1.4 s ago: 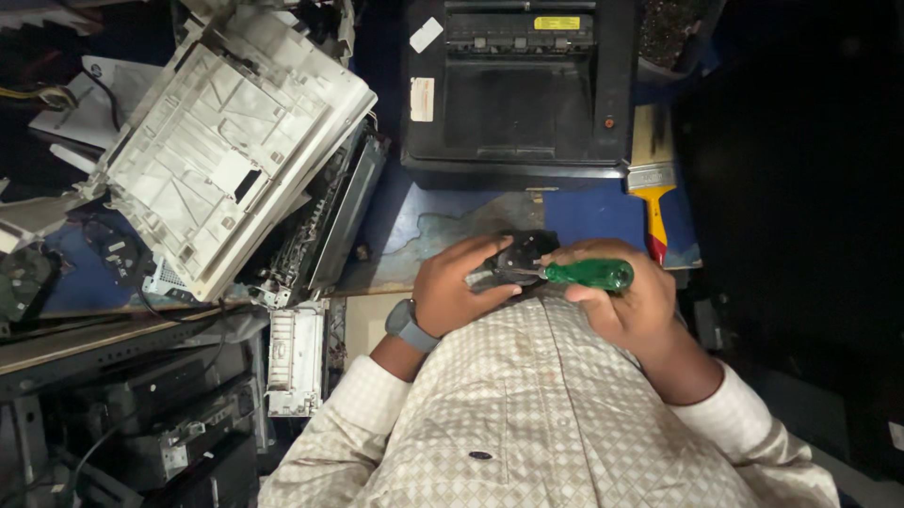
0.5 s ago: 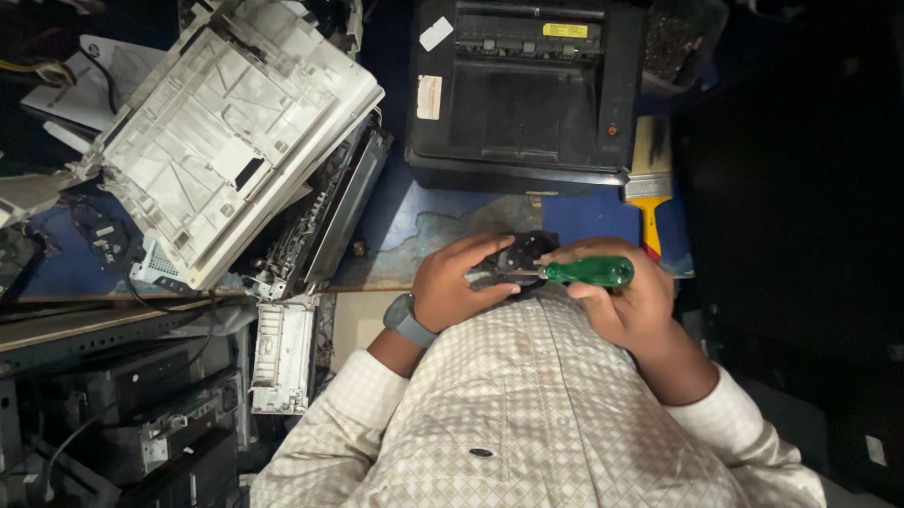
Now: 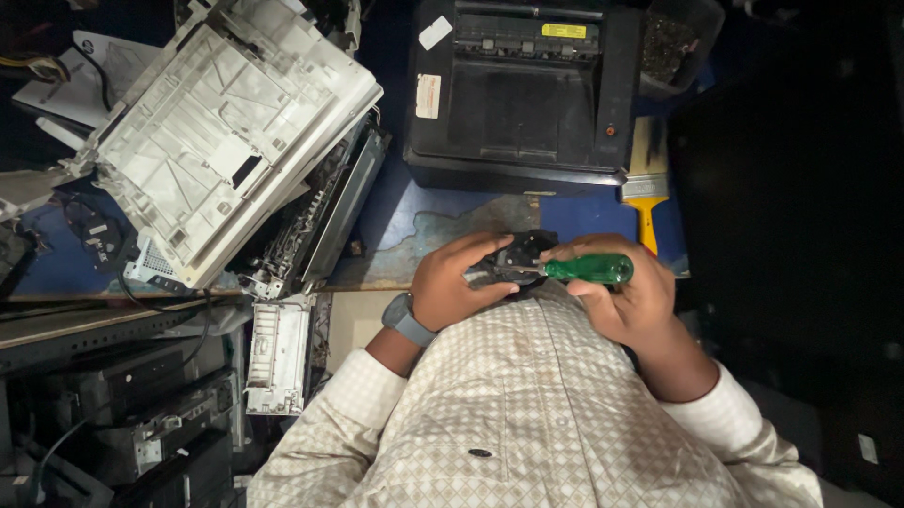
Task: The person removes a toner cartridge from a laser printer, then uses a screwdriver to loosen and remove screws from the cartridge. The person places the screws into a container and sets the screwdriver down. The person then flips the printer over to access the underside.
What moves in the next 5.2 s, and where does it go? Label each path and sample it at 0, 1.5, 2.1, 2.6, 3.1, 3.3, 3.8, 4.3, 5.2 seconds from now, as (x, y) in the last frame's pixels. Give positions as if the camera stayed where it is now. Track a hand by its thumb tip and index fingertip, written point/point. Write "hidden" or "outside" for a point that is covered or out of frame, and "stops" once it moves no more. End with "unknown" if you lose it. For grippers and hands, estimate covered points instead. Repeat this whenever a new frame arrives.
green-handled screwdriver: (572, 268) (546, 269) (529, 264) (522, 263) (527, 248) (527, 260) (523, 254) (523, 251) (509, 229)
black toner cartridge: (516, 260) (499, 271) stops
left hand: (516, 290)/(510, 237) (527, 279)/(518, 246) (528, 286)/(516, 254) (526, 284)/(516, 252) (527, 283)/(514, 252) (528, 283)/(513, 252) (528, 283)/(509, 256) (526, 281)/(509, 255) (526, 278)/(511, 243)
right hand: (565, 281)/(581, 252) (538, 299)/(540, 251) (552, 291)/(531, 244) (540, 287)/(520, 244) (548, 263)/(519, 237) (530, 282)/(531, 237) (523, 278)/(522, 237) (506, 266)/(518, 243) (501, 257)/(510, 233)

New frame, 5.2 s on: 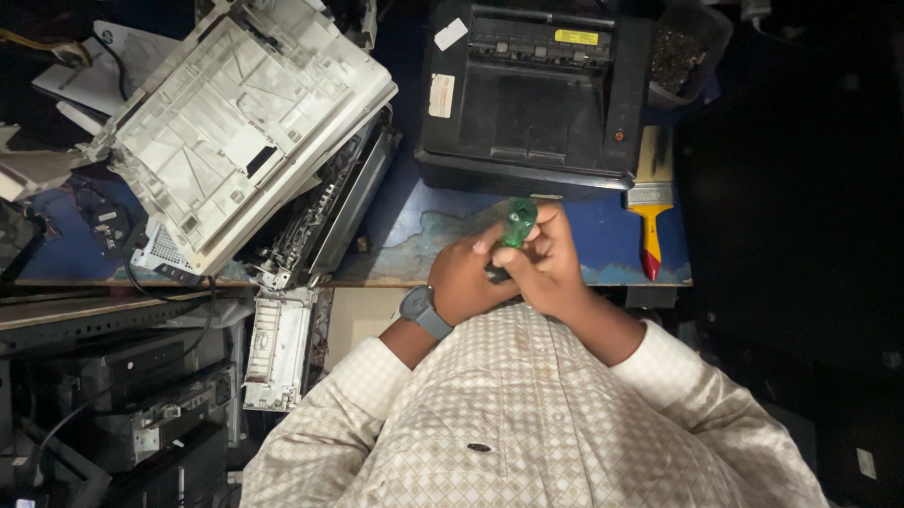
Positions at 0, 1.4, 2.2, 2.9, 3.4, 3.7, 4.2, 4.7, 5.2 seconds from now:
green-handled screwdriver: (517, 226) (562, 232) (565, 223) (532, 209) (545, 225) (539, 229) (554, 243) (528, 245) (380, 205)
black toner cartridge: (501, 268) (520, 263) (525, 263) (549, 252) (570, 257) stops
left hand: (530, 277)/(516, 242) (505, 268)/(507, 254) (504, 263)/(502, 254) (560, 245)/(556, 236) (568, 248)/(559, 244) (563, 250)/(551, 249) (545, 254)/(556, 233) (528, 250)/(525, 231) (418, 231)/(427, 213)
right hand: (508, 253)/(517, 230) (535, 247)/(543, 234) (531, 244)/(544, 233) (549, 256)/(560, 206) (565, 254)/(572, 245) (567, 254)/(571, 248) (874, 200)/(867, 192) outside (555, 309)/(567, 252)

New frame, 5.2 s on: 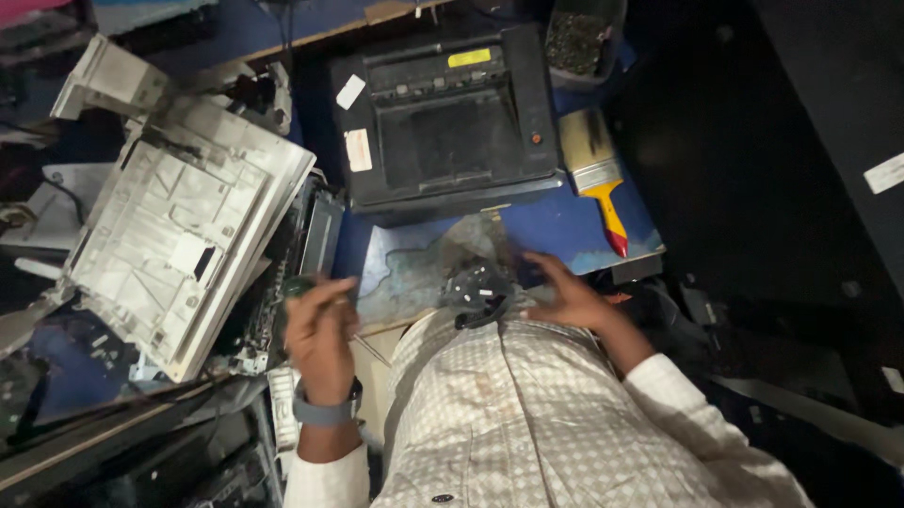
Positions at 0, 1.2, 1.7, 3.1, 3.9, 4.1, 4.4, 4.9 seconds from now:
green-handled screwdriver: (298, 288) (390, 272) (425, 254) (415, 250) (356, 259) (350, 247) (346, 235) (433, 243)
black toner cartridge: (477, 292) (444, 269) (447, 253) (456, 258) (448, 284) (442, 279) (437, 287) (420, 281)
left hand: (344, 299)/(347, 280) (427, 328)/(413, 273) (460, 324)/(463, 272) (441, 291)/(436, 241) (369, 264)/(349, 218) (365, 247)/(324, 206) (373, 238)/(328, 195) (456, 248)/(441, 220)
right hand: (528, 314)/(524, 255) (503, 284)/(474, 245) (445, 300)/(434, 280) (452, 286)/(477, 227) (463, 313)/(447, 248) (461, 314)/(452, 247) (471, 315)/(453, 259) (475, 256)/(465, 219)

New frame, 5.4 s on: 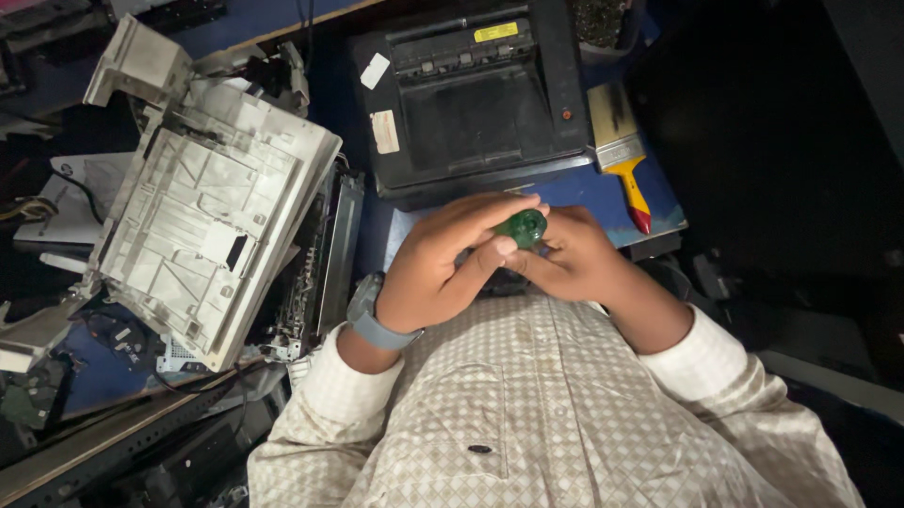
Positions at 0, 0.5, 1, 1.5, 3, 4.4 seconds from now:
green-handled screwdriver: (523, 229) (507, 223) (505, 225) (507, 227) (502, 254) (520, 206)
black toner cartridge: (504, 282) (504, 282) (504, 282) (504, 282) (504, 282) (486, 266)
left hand: (513, 241)/(533, 197) (497, 236)/(512, 197) (497, 238)/(514, 198) (497, 241)/(511, 200) (496, 282)/(480, 237) (501, 286)/(495, 234)
right hand: (502, 256)/(502, 239) (491, 252)/(486, 233) (491, 253)/(486, 232) (491, 255)/(487, 234) (492, 263)/(484, 230) (515, 226)/(519, 205)

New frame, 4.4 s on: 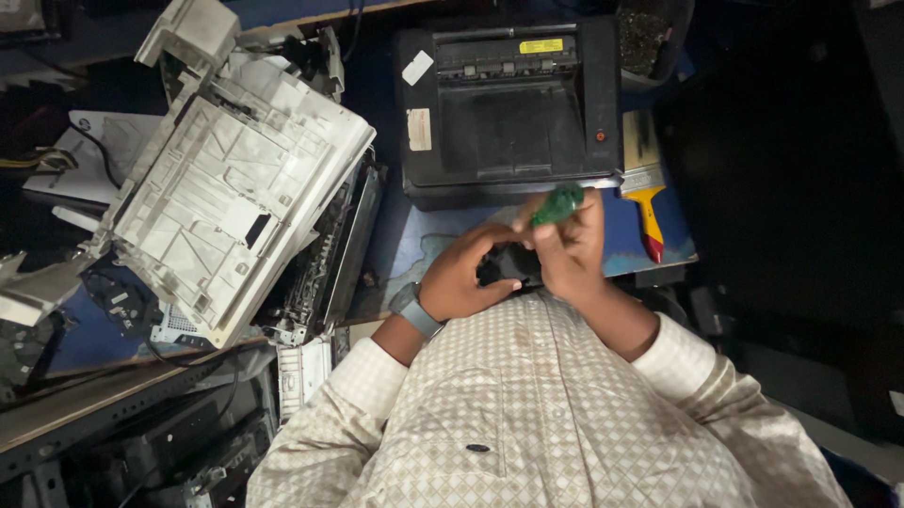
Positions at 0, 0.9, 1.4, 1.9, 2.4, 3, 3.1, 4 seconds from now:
green-handled screwdriver: (552, 210) (553, 208) (555, 206) (559, 204) (561, 192) (556, 201) (567, 197) (620, 294)
black toner cartridge: (508, 265) (511, 264) (514, 268) (513, 270) (514, 269) (523, 270) (525, 269) (554, 286)
left hand: (518, 288)/(520, 236) (519, 283)/(515, 236) (520, 280)/(512, 236) (520, 282)/(515, 238) (521, 281)/(515, 238) (525, 251)/(524, 239) (525, 253)/(524, 239) (556, 260)/(558, 258)
right hand: (545, 228)/(550, 209) (561, 217)/(535, 201) (561, 223)/(535, 197) (552, 225)/(542, 201) (553, 222)/(539, 196) (571, 212)/(532, 197) (582, 211)/(541, 196) (566, 269)/(574, 249)

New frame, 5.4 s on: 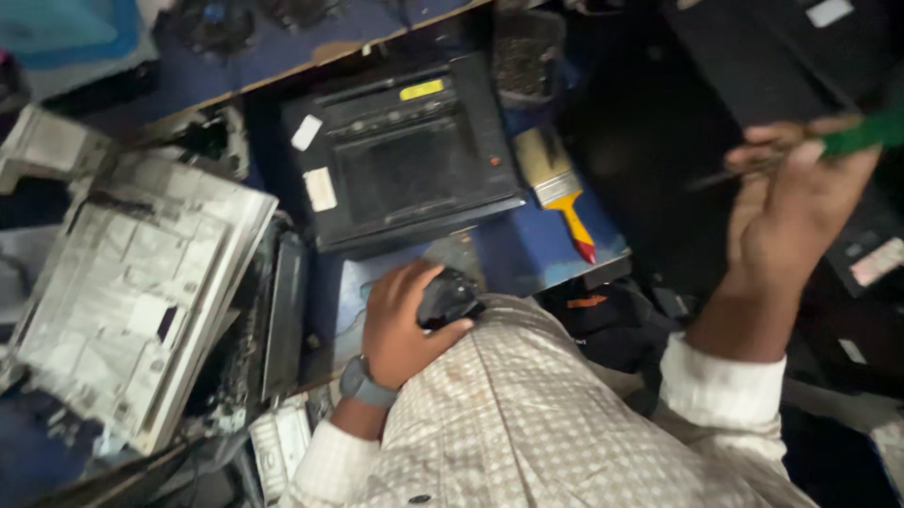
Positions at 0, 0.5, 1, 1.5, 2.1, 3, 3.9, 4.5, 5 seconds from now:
green-handled screwdriver: (819, 148) (547, 249) (539, 248) (528, 258) (490, 255) (478, 257) (484, 248) (485, 244) (485, 230)
right hand: (801, 140)/(814, 132) (525, 264)/(533, 245) (518, 264)/(521, 247) (505, 276)/(504, 258) (482, 275)/(485, 252) (471, 283)/(481, 251) (506, 261)/(467, 247) (484, 269)/(476, 249) (496, 244)/(468, 232)

